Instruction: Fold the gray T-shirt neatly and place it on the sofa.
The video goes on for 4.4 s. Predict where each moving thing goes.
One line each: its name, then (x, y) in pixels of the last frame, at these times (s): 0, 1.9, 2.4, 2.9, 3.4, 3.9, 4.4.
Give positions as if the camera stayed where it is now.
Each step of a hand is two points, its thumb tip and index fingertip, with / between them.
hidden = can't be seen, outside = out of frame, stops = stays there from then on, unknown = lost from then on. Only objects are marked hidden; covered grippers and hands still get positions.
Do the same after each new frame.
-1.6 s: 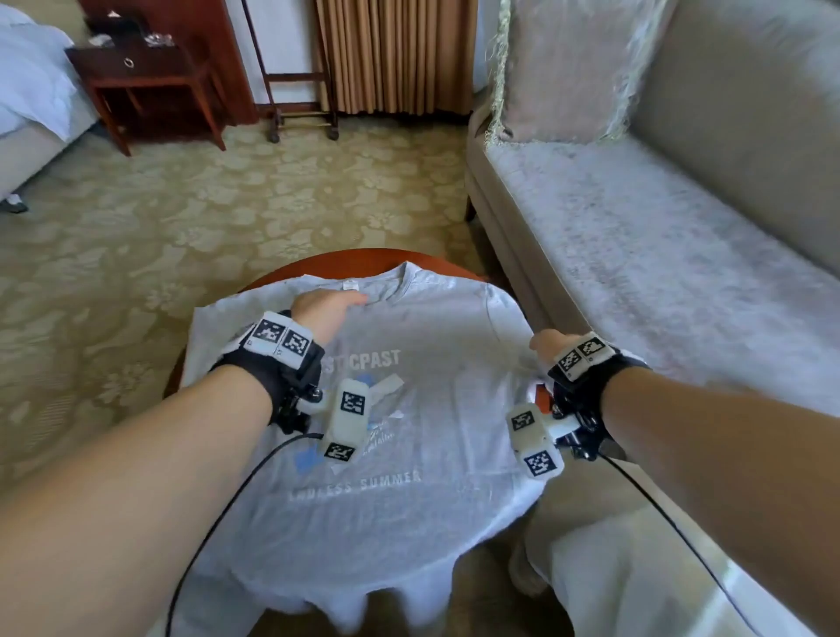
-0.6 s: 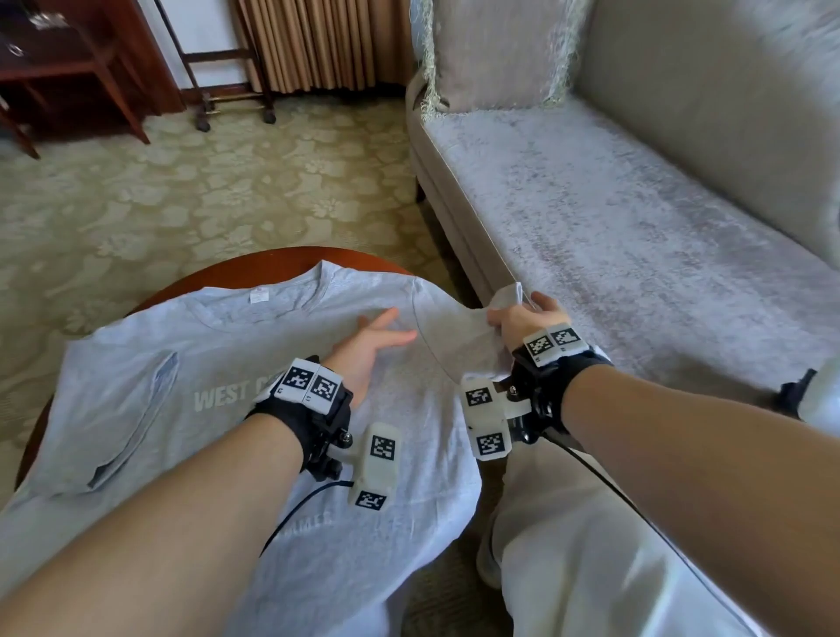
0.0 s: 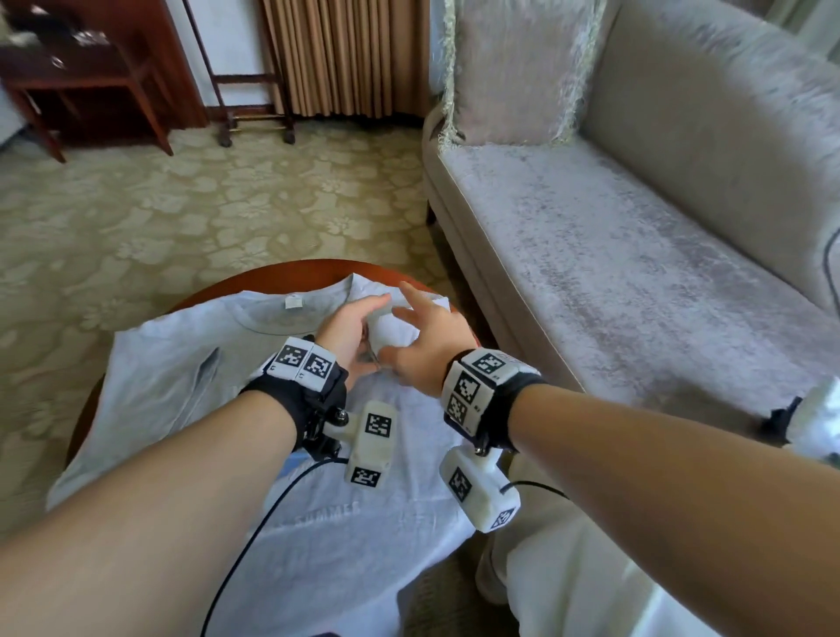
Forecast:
gray T-shirt: (302, 466) hidden (312, 386) (303, 450) (310, 508) (310, 505) (286, 559)

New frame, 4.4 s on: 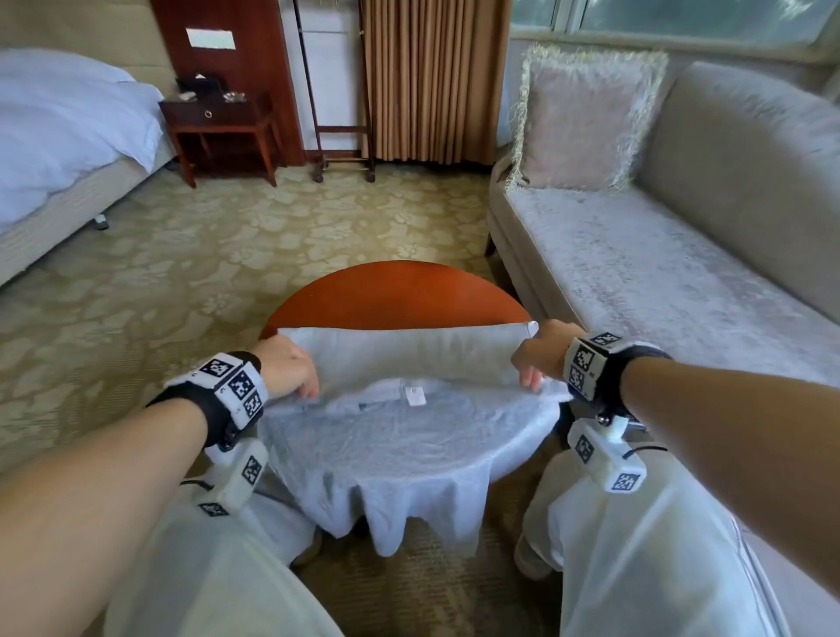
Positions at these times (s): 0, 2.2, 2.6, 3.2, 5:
gray T-shirt: (409, 420) (395, 388) (396, 392) (395, 398) (392, 338)
left hand: (299, 387)/(315, 393) (296, 347)/(278, 363) (277, 401)/(283, 400) (255, 421)/(233, 435) (269, 296)/(270, 286)
right hand: (525, 363)/(525, 380) (516, 347)/(524, 352) (522, 386)/(518, 388) (548, 397)/(551, 396) (515, 290)/(525, 302)

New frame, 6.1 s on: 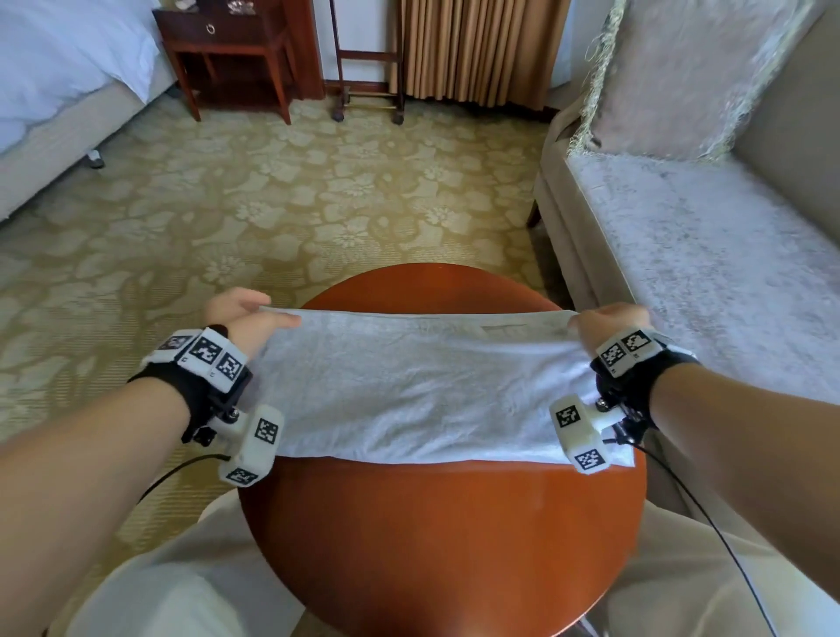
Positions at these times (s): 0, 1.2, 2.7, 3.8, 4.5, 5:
gray T-shirt: (427, 387) (416, 417) (464, 573) outside (469, 447) (460, 434)
left hand: (300, 315)/(274, 298) (348, 478)/(305, 421) (399, 633)/(372, 552) (396, 577)/(389, 532) (401, 344)/(355, 360) (405, 344)/(370, 354)
right hand: (578, 325)/(583, 334) (437, 500)/(458, 400) outside outside (523, 352)/(545, 355) (512, 345)/(533, 372)

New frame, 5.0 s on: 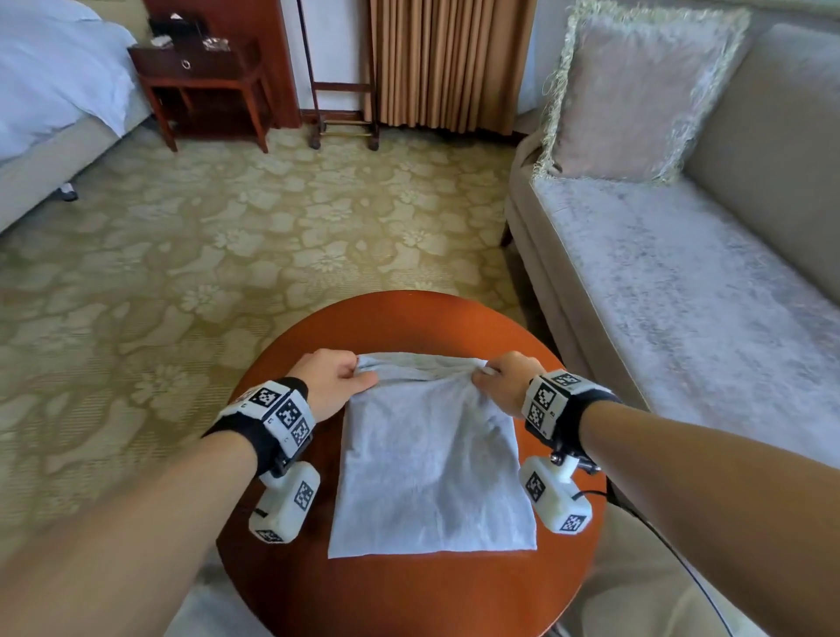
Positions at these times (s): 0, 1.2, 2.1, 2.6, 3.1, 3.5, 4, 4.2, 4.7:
gray T-shirt: (429, 457) (428, 432) (429, 451) (444, 498) (440, 547) (439, 515) (437, 491) (431, 489) (421, 485)
left hand: (375, 372)/(341, 384) (443, 472)/(400, 412) (379, 519)/(320, 478) (368, 532)/(358, 488) (358, 598)/(359, 542) (359, 511)/(356, 500) (363, 453)/(339, 495) (363, 450)/(334, 488) (390, 469)/(312, 453)
right hand: (477, 368)/(497, 393) (436, 472)/(464, 415) (482, 518)/(526, 492) (526, 551)/(571, 484) (538, 585)/(523, 540) (527, 530)/(531, 502) (513, 456)/(523, 447) (506, 457)/(513, 452) (478, 467)/(520, 455)

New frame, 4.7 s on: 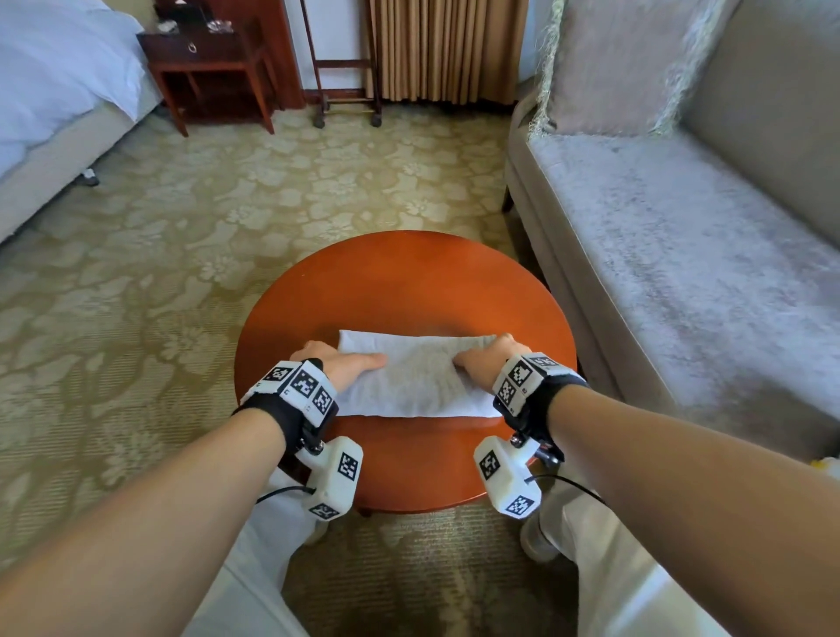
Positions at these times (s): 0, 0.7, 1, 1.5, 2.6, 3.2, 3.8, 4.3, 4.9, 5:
gray T-shirt: (413, 376) (427, 382) (505, 354) (816, 407) outside outside outside stops
left hand: (385, 356)/(319, 352) (399, 374)/(343, 358) (471, 339)/(432, 333) (813, 316)/(685, 315) outside outside outside (837, 264)/(814, 284) outside outside
right hand: (460, 353)/(501, 351) (469, 376)/(490, 377) (569, 361)/(571, 348) outside outside outside outside outside outside outside

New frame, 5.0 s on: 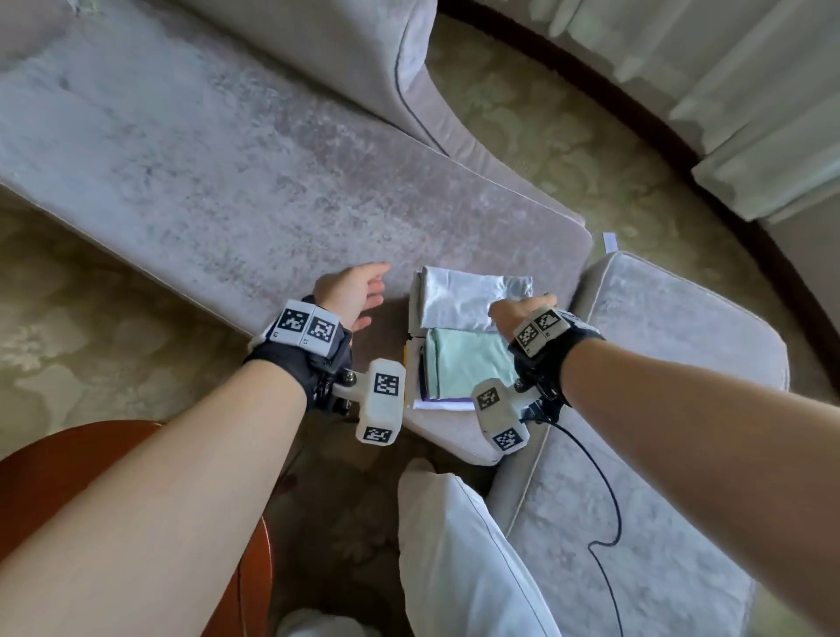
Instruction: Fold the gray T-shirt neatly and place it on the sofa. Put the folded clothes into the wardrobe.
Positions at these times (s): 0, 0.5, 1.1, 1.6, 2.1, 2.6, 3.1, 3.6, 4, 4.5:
gray T-shirt: (466, 298) (466, 298) (484, 308) (465, 318) (463, 319) (450, 306) (433, 216) outside hidden hidden
stack of folded clothes with green shirt: (462, 364) (462, 364) (462, 380) (449, 388) (452, 389) (456, 379) (491, 298) (431, 116) outside hidden
left hand: (388, 262)/(386, 273) (495, 252)/(484, 256) (503, 313)/(486, 269) (495, 324)/(475, 309) (487, 326)/(473, 317) (477, 306)/(460, 307) (464, 201)/(445, 219) outside/(259, 0) unknown
right hand: (497, 310)/(529, 314) (568, 327)/(577, 345) (503, 332)/(496, 366) (495, 353)/(482, 389) (496, 355)/(483, 365) (497, 347)/(494, 349) (520, 236)/(515, 246) outside/(447, 1) unknown

